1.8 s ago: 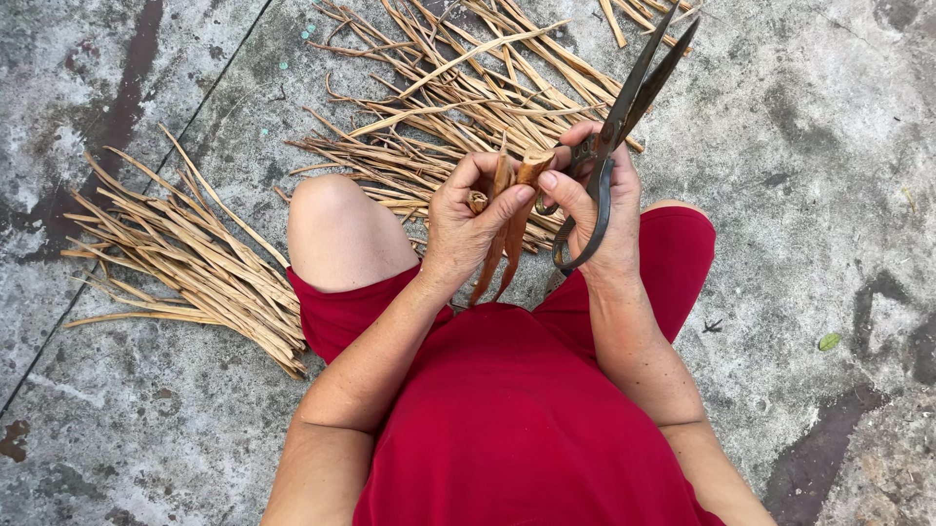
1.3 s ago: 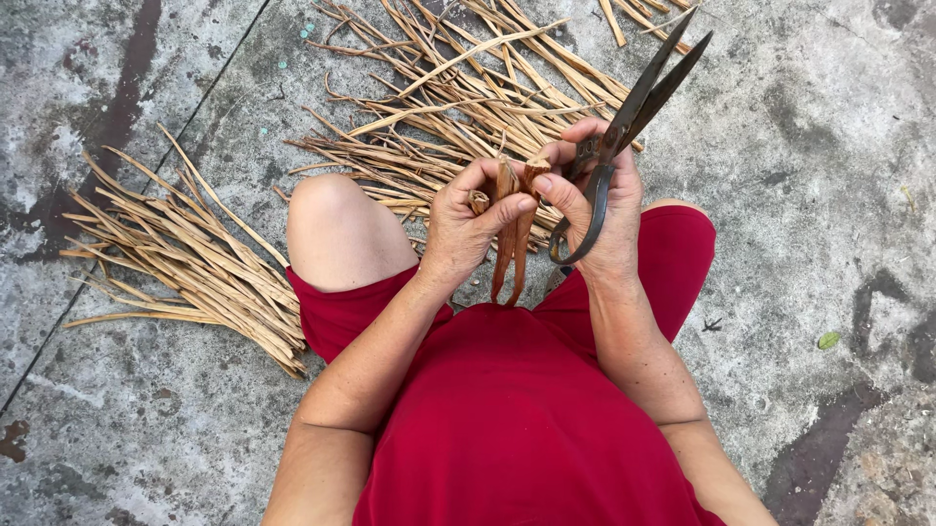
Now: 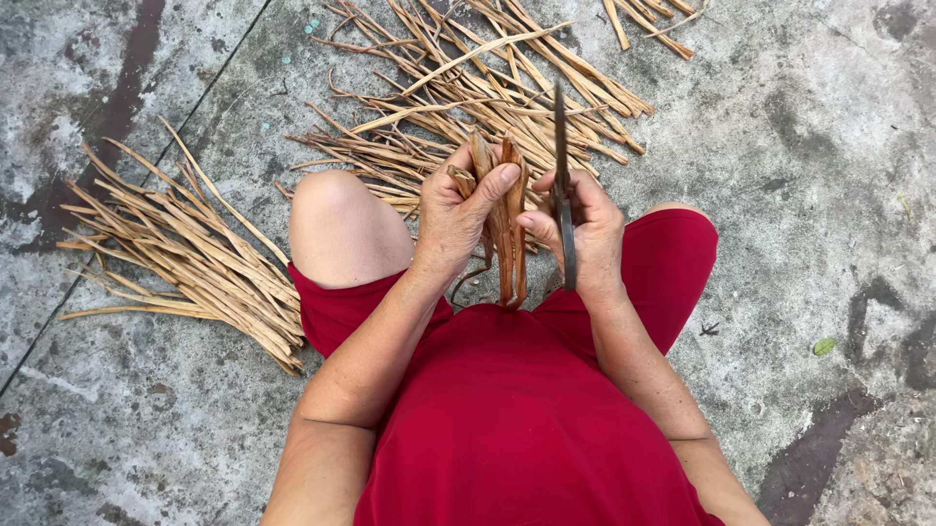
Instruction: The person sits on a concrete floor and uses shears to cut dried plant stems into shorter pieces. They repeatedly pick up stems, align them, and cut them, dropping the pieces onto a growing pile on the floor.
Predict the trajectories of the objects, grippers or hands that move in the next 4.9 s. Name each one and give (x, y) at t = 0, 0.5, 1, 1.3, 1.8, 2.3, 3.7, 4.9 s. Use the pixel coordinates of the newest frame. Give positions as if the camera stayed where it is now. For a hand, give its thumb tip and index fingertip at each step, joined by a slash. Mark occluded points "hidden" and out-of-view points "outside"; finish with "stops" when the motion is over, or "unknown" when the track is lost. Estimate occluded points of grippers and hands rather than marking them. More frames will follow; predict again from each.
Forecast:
large metal shears: (563, 187) (574, 173) (549, 196) (575, 178) (560, 182) (573, 176) (523, 183) (565, 192)
bunch of dried plant stems: (499, 212) (510, 213) (505, 211) (497, 222) (489, 215) (488, 215) (479, 213) (473, 215)
left hand: (510, 173)/(510, 160) (494, 180)/(518, 175) (517, 175)/(537, 150) (479, 157)/(460, 104) (518, 181)/(522, 165) (508, 172)/(507, 165) (485, 160)/(482, 153) (486, 174)/(487, 167)
right hand: (516, 219)/(540, 190) (524, 199)/(549, 164) (512, 204)/(539, 175) (522, 200)/(552, 169) (512, 206)/(540, 169) (523, 195)/(553, 158) (493, 225)/(534, 165) (538, 247)/(545, 172)

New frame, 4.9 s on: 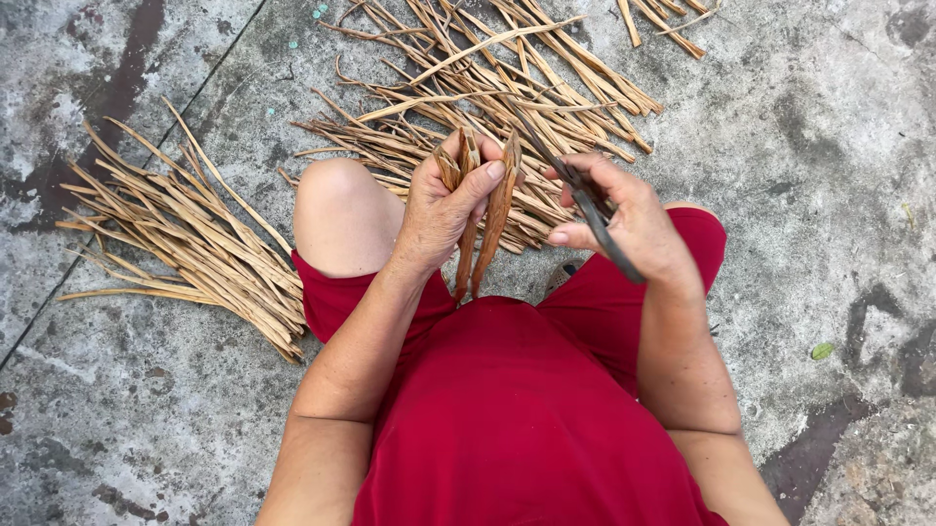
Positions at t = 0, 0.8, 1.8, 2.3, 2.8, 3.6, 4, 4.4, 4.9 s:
large metal shears: (576, 187) (570, 175) (592, 190) (622, 150) (637, 126) (667, 121) (678, 98) (626, 130) (575, 184)
bunch of dried plant stems: (483, 207) (495, 209) (195, 220) (254, 263) hidden hidden hidden hidden hidden
bunch of dried plant stems: hidden hidden hidden hidden hidden (554, 160) (584, 152) (579, 159) (524, 191)
left hand: (498, 166)/(498, 159) (510, 163)/(519, 148) (190, 213)/(184, 200) (295, 272)/(279, 237) (484, 143)/(492, 133) (545, 168)/(537, 162) (554, 173)/(564, 165) (561, 200)/(550, 145) (523, 166)/(523, 140)
right hand: (547, 242)/(556, 166) (525, 212)/(544, 171) (570, 198)/(576, 188) (602, 163)/(605, 150) (611, 130)/(621, 114) (639, 133)/(657, 112) (630, 134)/(663, 89) (569, 170)/(609, 116) (526, 240)/(576, 156)

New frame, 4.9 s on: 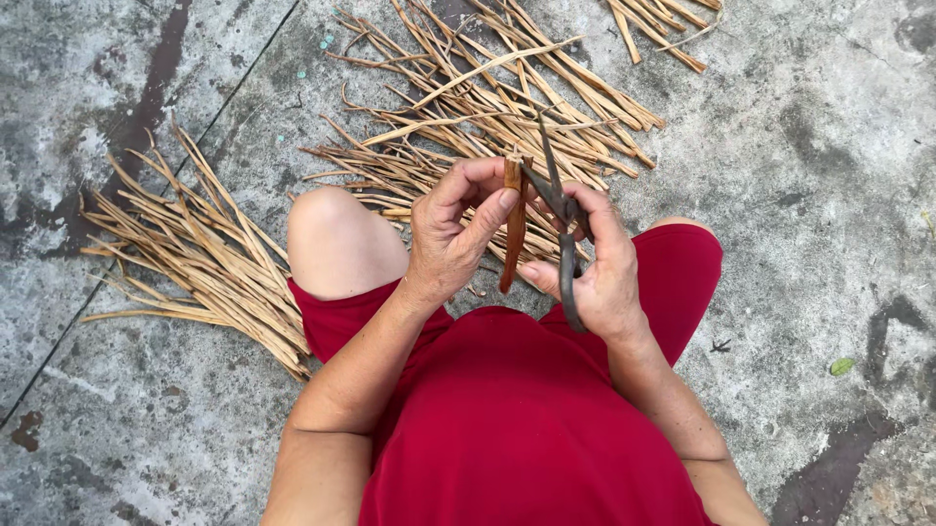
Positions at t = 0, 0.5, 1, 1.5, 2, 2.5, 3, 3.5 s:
large metal shears: (563, 212) (547, 213) (597, 191) (635, 161) (604, 183) (614, 164) (634, 170) (615, 186)
bunch of dried plant stems: (513, 219) (512, 232) (481, 203) (463, 206) (475, 257) (535, 201) (544, 198) (539, 237)
left hand: (511, 195)/(511, 170) (512, 200)/(511, 188) (490, 166)/(497, 149) (516, 196)/(505, 196) (518, 271)/(521, 266) (537, 210)/(533, 202) (536, 208)/(550, 183) (543, 240)/(530, 197)
right hand: (516, 267)/(564, 185) (505, 265)/(549, 194) (553, 212)/(576, 182) (613, 156)/(610, 158) (578, 183)/(587, 174) (587, 165)/(598, 154) (588, 197)/(619, 153) (551, 224)/(592, 173)

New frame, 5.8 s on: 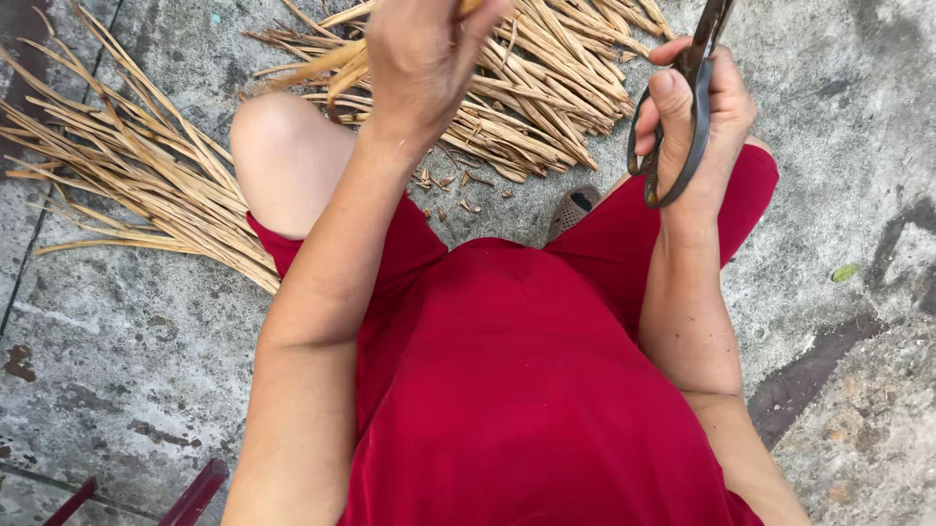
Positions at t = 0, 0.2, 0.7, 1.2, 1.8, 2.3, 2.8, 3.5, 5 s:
large metal shears: (693, 66) (677, 62) (682, 66) (681, 76) (696, 45) (620, 61) (585, 92) (571, 135) (556, 171)
bunch of dried plant stems: (358, 56) (408, 76) (466, 106) (439, 132) (545, 81) (543, 106) (518, 121) (490, 125) (485, 129)
left hand: (502, 17)/outside (519, 57)/(507, 40) (524, 111)/(534, 100) (494, 120)/(493, 112) (553, 111)/(543, 111) (534, 97)/(532, 48) (553, 129)/(551, 95) (520, 111)/(520, 97) (538, 133)/(516, 84)
right hand: (657, 71)/(655, 69) (654, 59)/(644, 61) (662, 67)/(650, 69) (658, 79)/(649, 77) (641, 71)/(670, 21) (546, 119)/(584, 55) (529, 140)/(569, 73) (520, 217)/(575, 106) (514, 176)/(556, 139)

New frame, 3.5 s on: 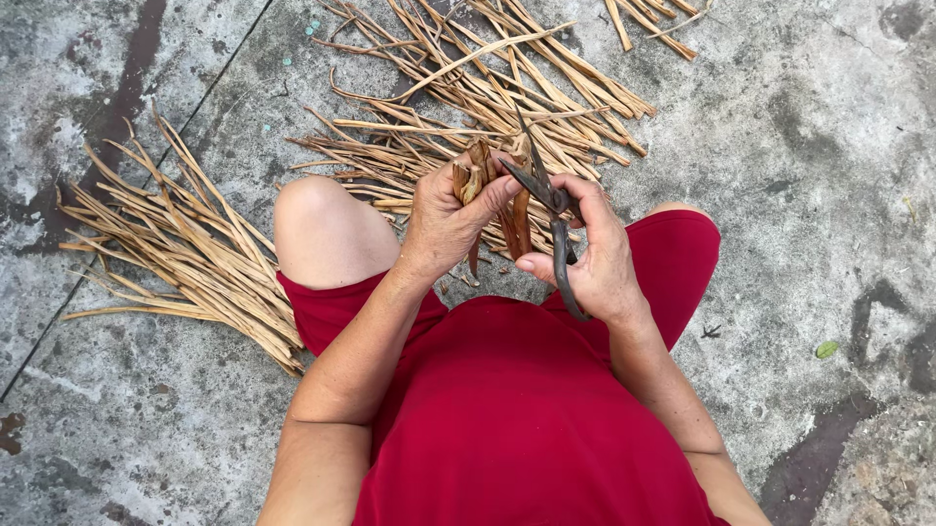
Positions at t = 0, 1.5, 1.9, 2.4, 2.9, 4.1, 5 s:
large metal shears: (553, 202) (543, 229) (579, 222) (568, 212) (538, 209) (639, 149) (642, 175)
bunch of dried plant stems: (490, 193) (486, 195) (475, 218) (472, 203) (474, 202) (423, 118) (472, 200)
left hand: (513, 182)/(512, 173) (526, 196)/(509, 162) (505, 230)/(519, 166) (506, 199)/(505, 183) (509, 204)/(502, 194) (481, 117)/(463, 104) (515, 200)/(519, 193)
right hand: (515, 266)/(555, 181) (509, 234)/(541, 204) (523, 240)/(548, 208) (515, 233)/(545, 199) (497, 259)/(537, 189) (616, 144)/(615, 147) (619, 178)/(617, 176)

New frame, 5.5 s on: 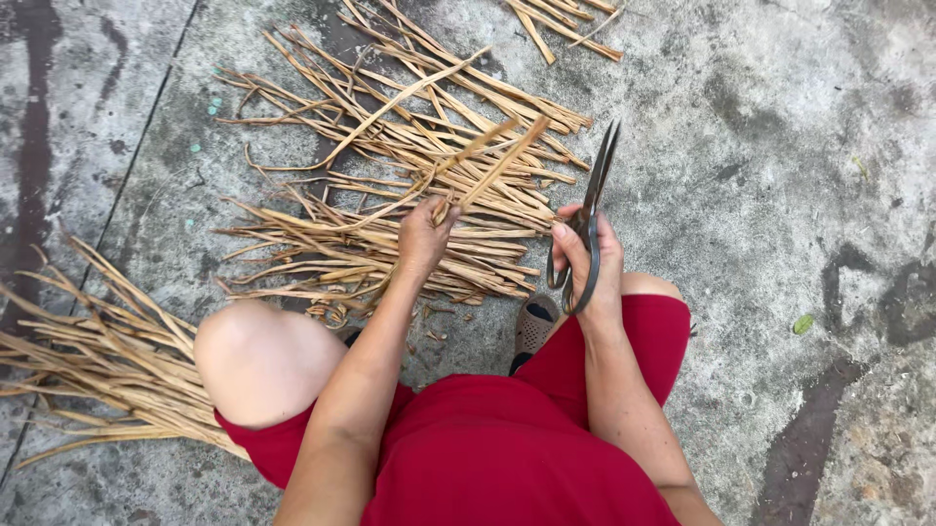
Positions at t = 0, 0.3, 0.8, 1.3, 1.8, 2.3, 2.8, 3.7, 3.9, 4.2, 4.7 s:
large metal shears: (586, 219) (599, 212) (531, 269) (520, 317) (493, 331) (493, 330) (496, 330) (479, 339) (462, 338) (460, 337) (474, 329)
bunch of dried plant stems: (442, 209) (452, 257) (435, 318) (403, 334) (384, 341) (384, 341) (386, 336) (390, 345) (391, 350) (396, 352) (401, 336)
left hand: (460, 211)/(453, 205) (458, 267)/(458, 258) (467, 334)/(452, 299) (424, 324)/(412, 296) (432, 339)/(409, 315) (421, 336)/(389, 322) (423, 333)/(400, 312) (405, 328)/(401, 304) (415, 337)/(410, 314) (419, 328)/(415, 319) (423, 318)/(422, 308)
right hand: (555, 226)/(562, 214) (551, 238)/(572, 195) (477, 310)/(506, 256) (472, 371)/(489, 290) (471, 384)/(489, 310) (469, 387)/(488, 314) (469, 382)/(488, 324) (443, 410)/(473, 316) (429, 409)/(464, 319) (423, 399)/(461, 316) (437, 377)/(463, 314)

